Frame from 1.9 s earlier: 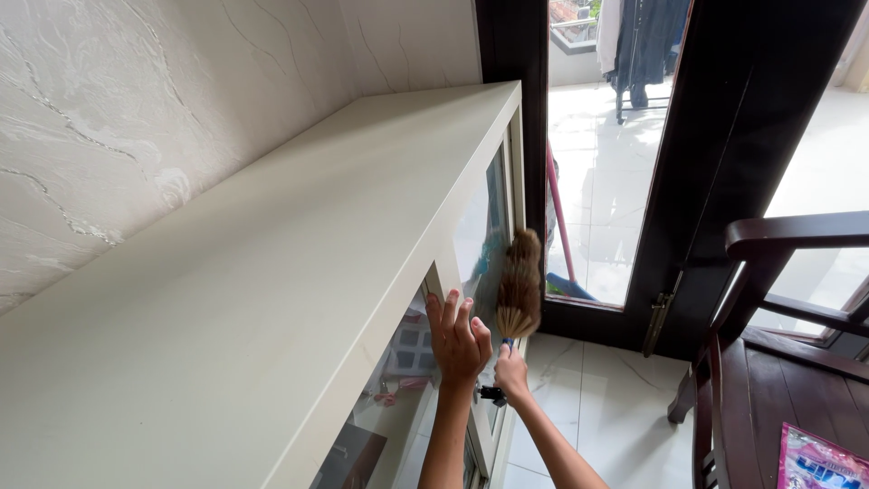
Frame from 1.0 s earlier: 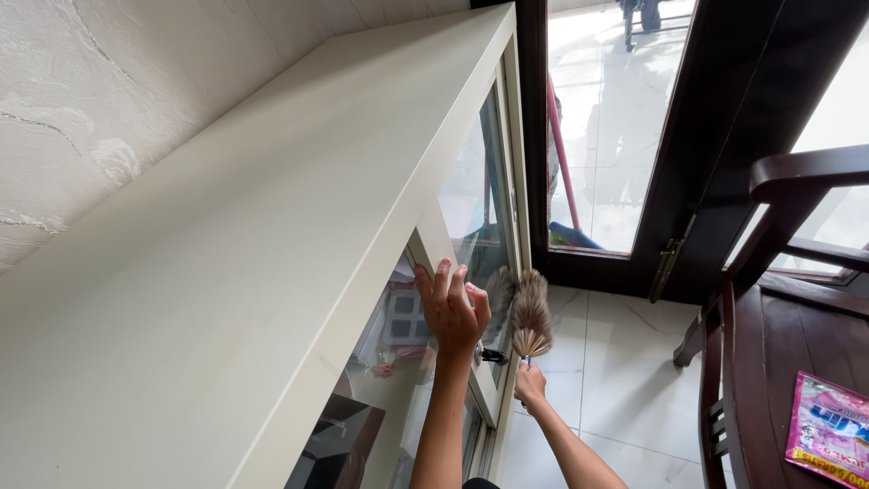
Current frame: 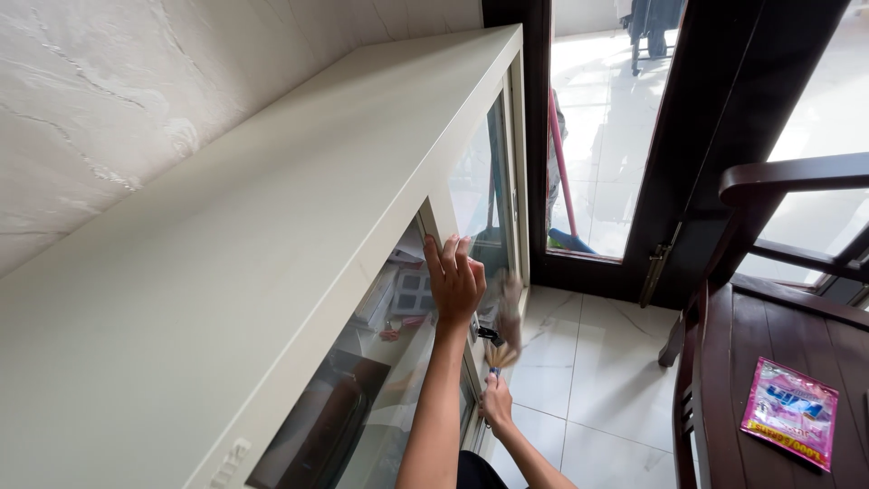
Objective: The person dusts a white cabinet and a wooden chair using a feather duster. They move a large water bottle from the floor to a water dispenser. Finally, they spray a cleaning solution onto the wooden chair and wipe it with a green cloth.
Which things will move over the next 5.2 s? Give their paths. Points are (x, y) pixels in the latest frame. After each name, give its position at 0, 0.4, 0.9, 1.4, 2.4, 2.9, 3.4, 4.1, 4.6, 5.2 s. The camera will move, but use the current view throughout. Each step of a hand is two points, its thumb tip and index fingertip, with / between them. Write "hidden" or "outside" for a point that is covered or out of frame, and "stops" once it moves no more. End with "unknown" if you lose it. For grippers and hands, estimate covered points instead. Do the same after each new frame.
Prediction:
brown feather duster: (506, 326) (504, 368) (512, 297) (477, 358) outside hidden hidden outside outside outside
pink detergent sachet: (790, 413) (790, 413) (790, 413) (790, 413) (790, 413) (790, 413) (790, 413) (790, 413) (790, 413) (760, 471)
left hand: (466, 259)/(464, 239) (459, 267)/(457, 238) (466, 272)/(461, 234) (456, 477)/(456, 455) outside outside unknown
right hand: (492, 374)/(485, 383) (494, 393)/(488, 409) (507, 373)/(505, 371) (489, 445)/(478, 457) outside unknown

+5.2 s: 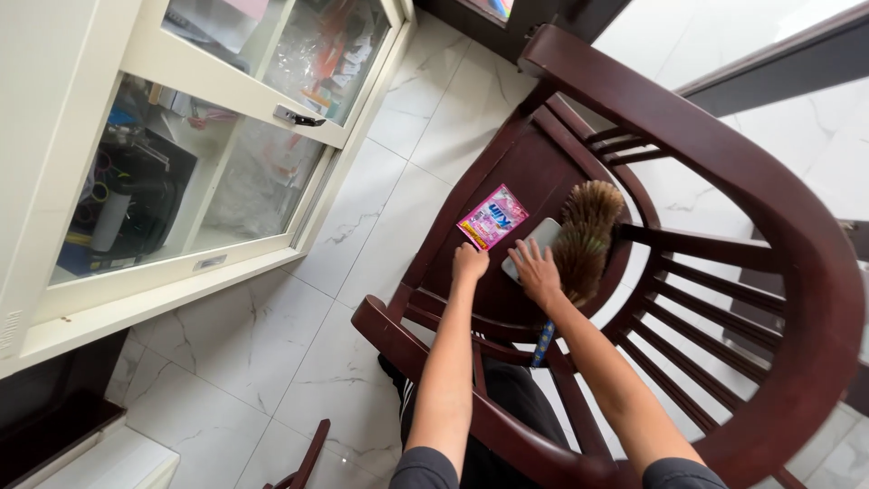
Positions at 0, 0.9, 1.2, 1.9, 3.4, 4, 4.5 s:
pink detergent sachet: (493, 217) (497, 222) (478, 230) (380, 193) outside (2, 29) (138, 37)
grey smartphone: (532, 250) (529, 278) (511, 299) (481, 245) outside outside outside
left hand: (484, 248)/(472, 247) (475, 239)/(471, 242) (468, 255)/(463, 254) (297, 289)/(291, 283) outside outside outside
right hand: (526, 274)/(512, 246) (528, 299)/(503, 262) (494, 331)/(514, 284) (447, 316)/(474, 237) outside outside outside

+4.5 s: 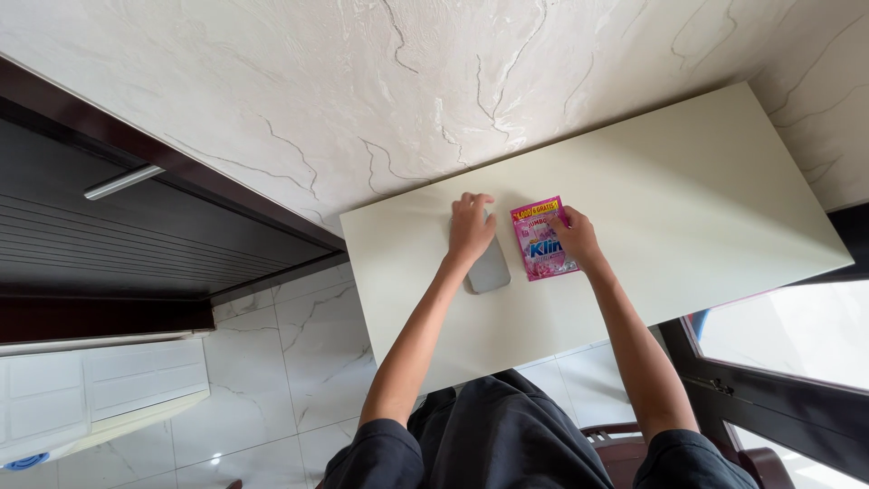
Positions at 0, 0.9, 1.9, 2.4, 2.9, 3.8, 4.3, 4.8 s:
left hand: (494, 217)/(493, 201) (457, 255)/(456, 239) (186, 488)/(187, 484) (139, 472)/(134, 466) (78, 465)/(81, 463) outside outside outside
right hand: (548, 214)/(549, 218) (532, 251)/(530, 234) outside (125, 477)/(126, 476) (23, 485)/(28, 486) outside/(4, 459) outside outside

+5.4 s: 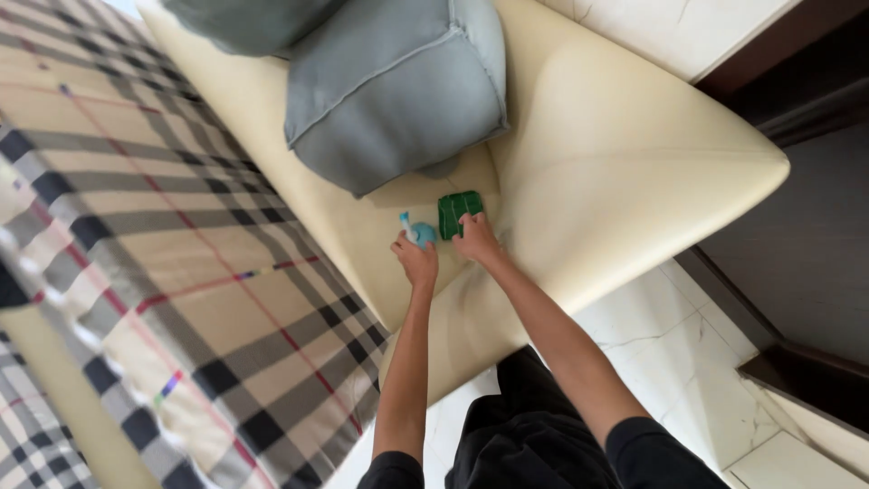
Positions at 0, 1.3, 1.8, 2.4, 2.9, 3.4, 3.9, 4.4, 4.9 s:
blue spray bottle: (420, 232) outside outside outside outside outside outside outside outside
green striped cloth: (460, 213) outside outside outside outside outside outside outside outside
left hand: (430, 243)/(406, 229) (506, 303)/(502, 301) outside outside outside outside outside outside outside
right hand: (456, 237)/(463, 219) (548, 355)/(553, 338) outside outside outside outside outside outside outside

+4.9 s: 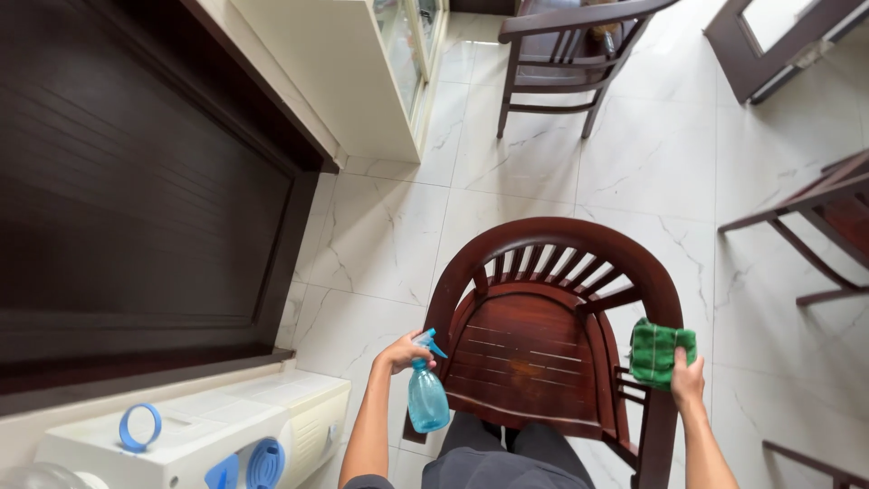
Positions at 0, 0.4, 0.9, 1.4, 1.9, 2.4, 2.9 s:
blue spray bottle: (426, 390) (415, 391) (320, 387) (243, 360) (262, 329) (268, 311) (276, 300)
green striped cloth: (660, 353) (646, 366) (509, 261) (345, 168) (304, 135) (304, 128) (293, 121)
reddish-brown wooden armchair: (536, 340) (518, 347) (438, 293) (332, 245) (322, 230) (322, 224) (327, 219)
left hand: (431, 355)/(424, 327) (408, 357)/(398, 333) (302, 357)/(296, 341) (212, 336)/(206, 335) (232, 320)/(232, 320) (235, 308)/(238, 306) (239, 294)/(236, 295)
right hand: (680, 344)/(688, 350) (665, 355)/(671, 363) (517, 246)/(526, 244) (339, 146)/(354, 145) (295, 113)/(313, 109) (289, 107)/(307, 108) (279, 106)/(293, 102)

